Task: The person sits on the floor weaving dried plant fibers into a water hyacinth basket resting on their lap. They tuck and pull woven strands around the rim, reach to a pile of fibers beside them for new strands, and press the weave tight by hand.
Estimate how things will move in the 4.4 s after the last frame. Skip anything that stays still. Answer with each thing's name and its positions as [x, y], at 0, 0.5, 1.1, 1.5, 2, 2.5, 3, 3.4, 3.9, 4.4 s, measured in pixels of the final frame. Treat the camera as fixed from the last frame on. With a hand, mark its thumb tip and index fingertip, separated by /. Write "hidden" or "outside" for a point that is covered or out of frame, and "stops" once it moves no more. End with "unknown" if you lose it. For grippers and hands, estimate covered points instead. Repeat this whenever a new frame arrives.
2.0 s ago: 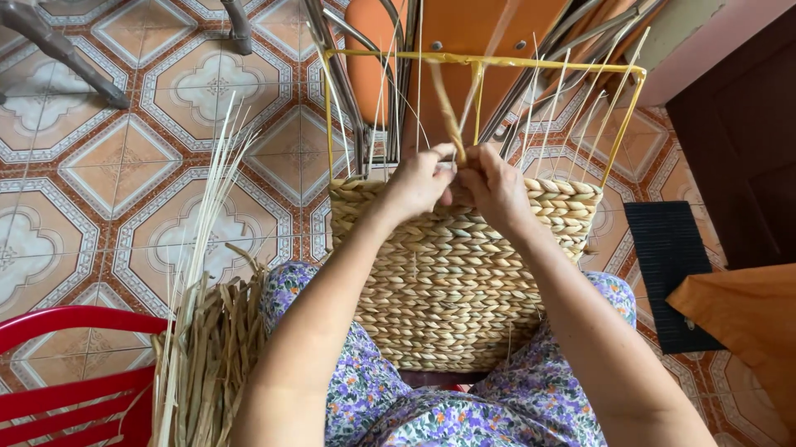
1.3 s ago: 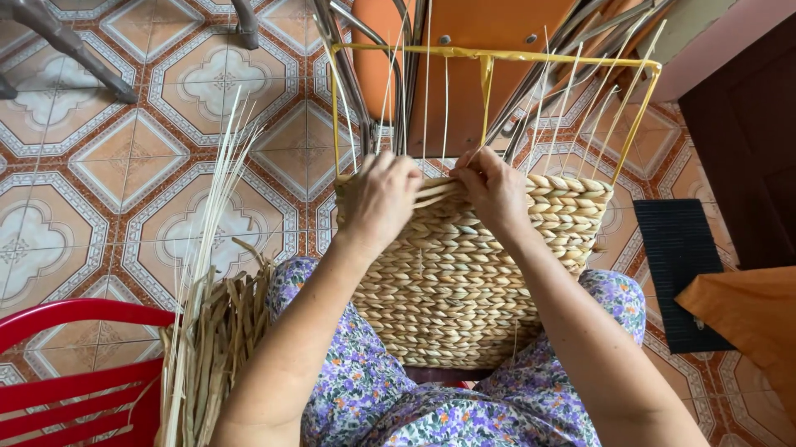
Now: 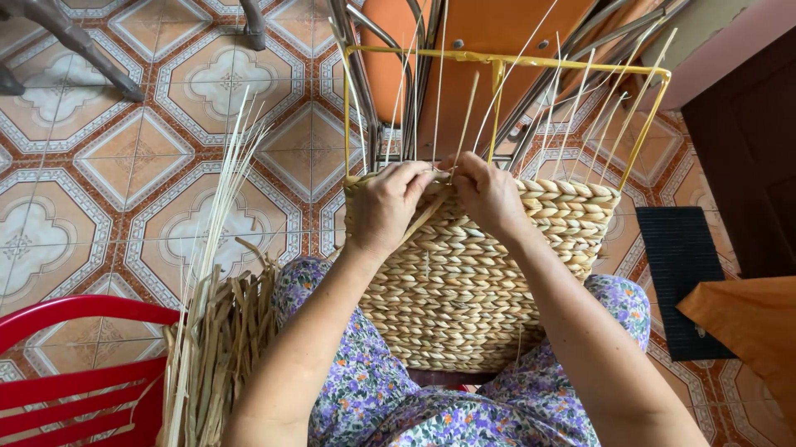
woven water hyacinth basket on yellow frame: [468, 263] [468, 258] [479, 260] [475, 265] [478, 272] [472, 281] [473, 277] [461, 286] [456, 256] [452, 257]
left hand: [430, 175]/[426, 167] [407, 181]/[403, 180] [354, 203]/[365, 196] [354, 216]/[365, 208] [352, 234]/[364, 224] [351, 242]/[355, 227] [351, 249]/[345, 231] [350, 252]/[337, 233] [262, 284]/[261, 270] [310, 340]/[305, 328]
right hand: [455, 176]/[447, 164] [501, 180]/[506, 160] [598, 253]/[609, 229] [589, 255]/[601, 232] [594, 259]/[605, 236] [587, 264]/[599, 240] [577, 269]/[598, 256] [450, 213]/[447, 197] [460, 189]/[464, 188] [461, 188]/[457, 188]

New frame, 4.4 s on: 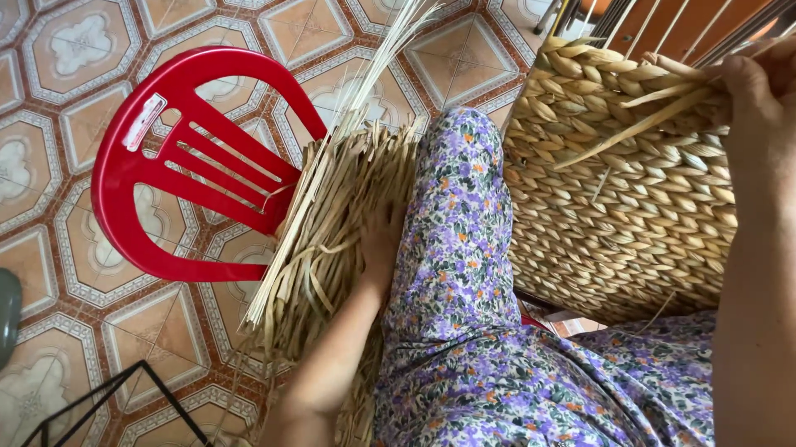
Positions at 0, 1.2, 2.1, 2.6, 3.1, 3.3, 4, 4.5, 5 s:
woven water hyacinth basket on yellow frame: [647, 180] [665, 184] [724, 198] [707, 187] [698, 181] [700, 182] [692, 189] stops
dried water hyacinth strand: hidden [357, 179] [622, 118] [563, 118] [559, 99] [558, 105] [603, 101] [637, 99] [601, 106]
left hand: [401, 223]/[402, 209] [350, 186]/[354, 180] [644, 135]/[659, 102] [731, 81]/[741, 66] [719, 91]/[722, 71] [713, 88]/[709, 77] [715, 67]/[716, 46] [733, 68]/[742, 51] [642, 67]/[644, 48]
right hand: [745, 70]/[735, 70] [747, 65]/[758, 69] [660, 130]/[663, 130] [746, 83]/[770, 66] [738, 119]/[759, 117] [751, 90]/[763, 89] [690, 90]/[706, 70] [718, 71]/[721, 65] [699, 65]/[706, 62]

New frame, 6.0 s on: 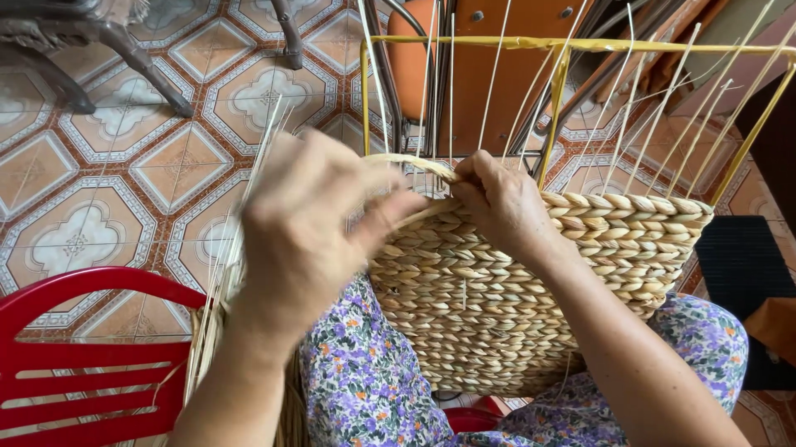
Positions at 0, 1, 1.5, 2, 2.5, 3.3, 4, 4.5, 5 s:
woven water hyacinth basket on yellow frame: [522, 281] [520, 277] [522, 279] [522, 279] [521, 276] [486, 266] [480, 262] [515, 280] [535, 283]
dried water hyacinth strand: [398, 159] [410, 193] [423, 204] [396, 215] [418, 216] [397, 229] [391, 226] [401, 236] hidden
dried water hyacinth strand: hidden hidden hidden hidden hidden hidden [244, 329] [235, 222] [338, 234]
left hand: [423, 210]/[408, 184] [414, 209]/[395, 171] [426, 239]/[411, 182] [410, 192]/[420, 179] [433, 201]/[429, 181] [246, 238]/[245, 234] [216, 290]/[220, 300] [279, 215]/[283, 207] [448, 209]/[444, 200]
right hand: [459, 186]/[465, 177] [447, 196]/[444, 183] [449, 185]/[453, 172] [436, 190]/[436, 178] [439, 185]/[438, 177] [439, 174]/[446, 176] [431, 174]/[439, 179] [442, 186]/[449, 186] [472, 228]/[483, 224]

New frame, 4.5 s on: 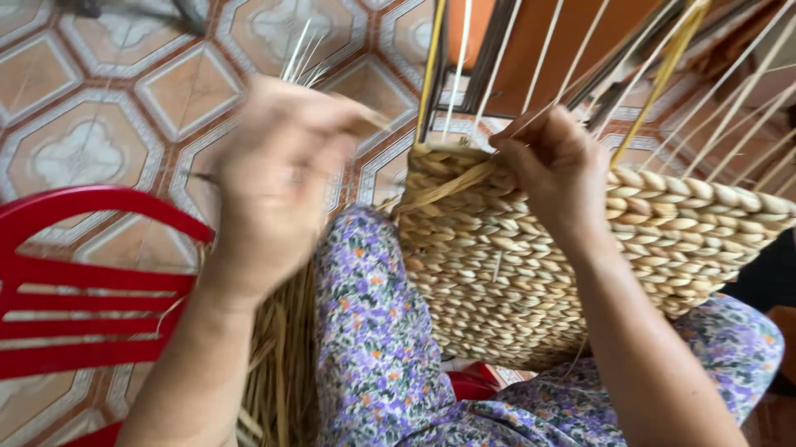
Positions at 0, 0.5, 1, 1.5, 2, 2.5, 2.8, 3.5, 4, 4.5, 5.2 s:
woven water hyacinth basket on yellow frame: [560, 251] [585, 255] [581, 257] [574, 247] [570, 248] [570, 250] [571, 247] [567, 251] [576, 252] stops
dried water hyacinth strand: [298, 137] [388, 174] [378, 192] [408, 184] [430, 180] [452, 175] [450, 176] [404, 136] [363, 101] [336, 59] [412, 135]
left hand: [344, 137]/[352, 127] [506, 166]/[503, 155] [492, 172]/[485, 153] [444, 151]/[440, 139] [467, 123]/[464, 126] [429, 79]/[459, 103] [439, 135]/[425, 87] [438, 157]/[438, 130] [404, 131]/[391, 110] [454, 80]/[465, 87] [418, 148]/[403, 131]
right hand: [501, 140]/[510, 141] [528, 190]/[543, 186] [515, 138]/[530, 134] [509, 135]/[517, 123] [488, 134]/[495, 127] [492, 128]/[490, 122] [478, 142]/[474, 133] [470, 149]/[468, 122] [465, 134]/[468, 125] [478, 128]/[485, 116] [461, 126]/[469, 119]

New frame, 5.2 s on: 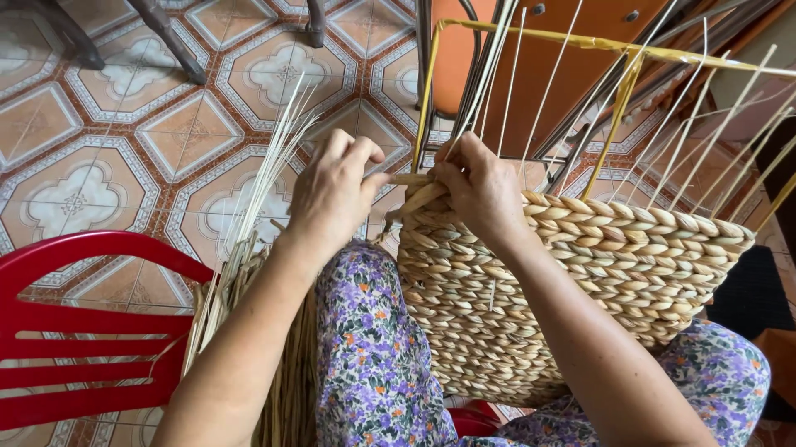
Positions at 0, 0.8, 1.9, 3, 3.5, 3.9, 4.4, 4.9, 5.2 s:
dried water hyacinth strand: [392, 179] [382, 175] [380, 216] [357, 147] [370, 143] [357, 169] [350, 172] [444, 154] [483, 182]
left hand: [398, 188]/[384, 174] [404, 194]/[370, 183] [320, 132]/[337, 137] [396, 169]/[402, 163] [390, 158]/[416, 155] [392, 171]/[400, 153] [427, 166]/[426, 163] [435, 144]/[442, 141] [444, 166]/[457, 153]
right hand: [438, 167]/[445, 160] [416, 167]/[425, 157] [418, 122]/[410, 111] [417, 138]/[410, 125] [429, 155]/[441, 113] [447, 188]/[450, 183] [459, 196]/[453, 170] [459, 183]/[448, 155] [489, 182]/[512, 176]

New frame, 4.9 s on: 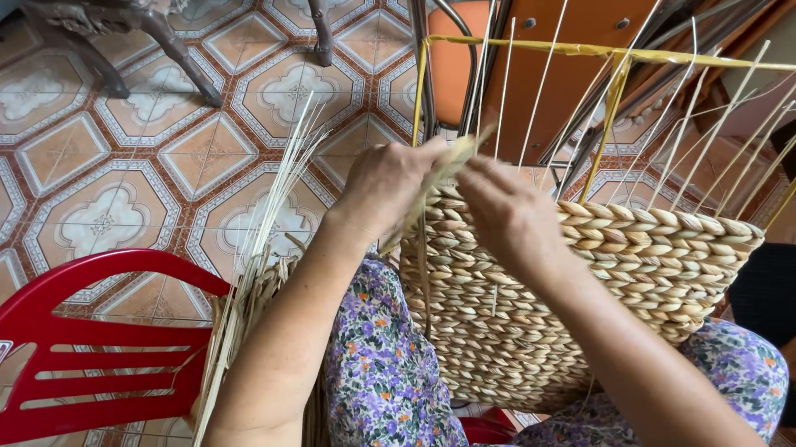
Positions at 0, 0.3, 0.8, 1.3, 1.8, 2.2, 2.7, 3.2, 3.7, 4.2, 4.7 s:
dried water hyacinth strand: [445, 168] [485, 194] [534, 215] [477, 203] [482, 221] [511, 237] [497, 211] [564, 127] [519, 132] [524, 184] [527, 196]
left hand: [439, 157]/[445, 154] [447, 179]/[459, 166] [435, 164]/[441, 162] [455, 173]/[455, 172] [455, 177]/[455, 178] [456, 167]/[462, 167] [465, 167]/[463, 159] [471, 177]/[470, 166] [468, 168]/[466, 163] [486, 191]/[489, 182] [475, 166]/[469, 147]
right hand: [460, 195]/[449, 169] [492, 193]/[514, 187] [454, 252]/[421, 236] [490, 172]/[477, 160] [489, 189]/[490, 151] [528, 201]/[541, 197] [512, 224]/[522, 217] [498, 176]/[497, 157] [506, 177]/[507, 178] [526, 195]/[532, 157] [535, 219]/[561, 201]

